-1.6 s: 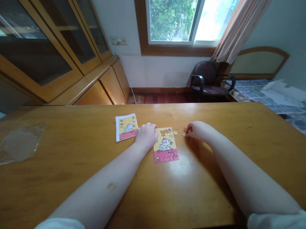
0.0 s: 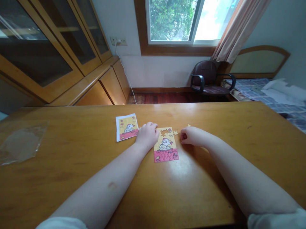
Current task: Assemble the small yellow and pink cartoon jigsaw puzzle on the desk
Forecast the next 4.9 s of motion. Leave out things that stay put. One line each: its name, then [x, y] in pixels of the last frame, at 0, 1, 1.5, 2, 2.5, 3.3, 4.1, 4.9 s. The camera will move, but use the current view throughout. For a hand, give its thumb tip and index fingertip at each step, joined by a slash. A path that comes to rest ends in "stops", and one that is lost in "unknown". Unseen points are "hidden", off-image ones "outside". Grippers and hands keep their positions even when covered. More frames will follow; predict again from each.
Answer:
small yellow jigsaw piece: [181, 140] [168, 142] [167, 140] [167, 137] stops
left hand: [156, 130]/[157, 128] [156, 130]/[158, 128] [157, 130]/[158, 129] [159, 131]/[161, 130] [157, 131]/[161, 131] [159, 131]/[162, 133] [159, 133]/[163, 137] [160, 134]/[163, 137]
right hand: [184, 143]/[184, 142] [170, 143]/[169, 142] [169, 141]/[169, 141] [169, 138]/[169, 138] [170, 141]/[167, 141] [169, 140]/[166, 137] stops

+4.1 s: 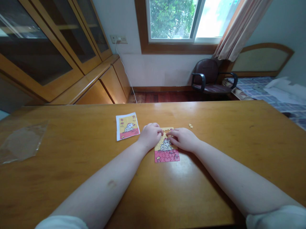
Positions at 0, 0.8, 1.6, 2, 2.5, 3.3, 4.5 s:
left hand: [160, 132]/[163, 136] [161, 133]/[163, 136] [164, 135]/[164, 133] [164, 135]/[164, 133] [164, 135]/[164, 133] [160, 134]/[164, 133] [158, 129]/[161, 127]
right hand: [170, 138]/[167, 136] [169, 139]/[166, 137] [169, 140]/[168, 140] [168, 140]/[168, 137] [168, 139]/[168, 135] [168, 140]/[168, 134] [171, 135]/[175, 139]

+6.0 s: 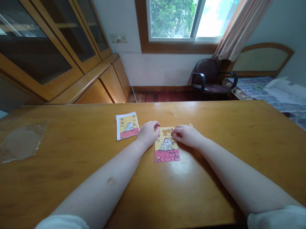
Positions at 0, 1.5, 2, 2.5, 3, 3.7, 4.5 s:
small yellow jigsaw piece: hidden hidden hidden hidden [178, 132] [177, 132] [172, 131]
right hand: [173, 137]/[172, 136] [170, 142]/[167, 137] [169, 144]/[165, 137] [168, 144]/[165, 135] [180, 127]/[179, 127] [178, 132]/[178, 132] [174, 131]/[172, 131]

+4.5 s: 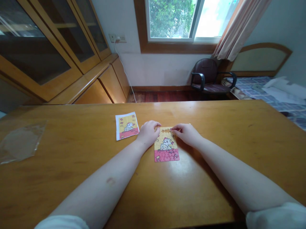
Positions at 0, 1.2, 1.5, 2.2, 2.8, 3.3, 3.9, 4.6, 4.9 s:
left hand: [158, 128]/[161, 127] [163, 133]/[167, 132] [164, 133]/[167, 133] [164, 133]/[166, 132] [163, 132]/[166, 132] [164, 133]/[167, 132] [164, 133]/[167, 132] [160, 128]/[164, 128] [160, 128]/[164, 128]
right hand: [174, 131]/[172, 131] [173, 133]/[173, 132] [172, 132]/[172, 132] [170, 132]/[170, 132] [174, 131]/[172, 131] [172, 133]/[170, 132] [172, 133]/[170, 134] [191, 126]/[190, 127] [191, 127]/[190, 128]

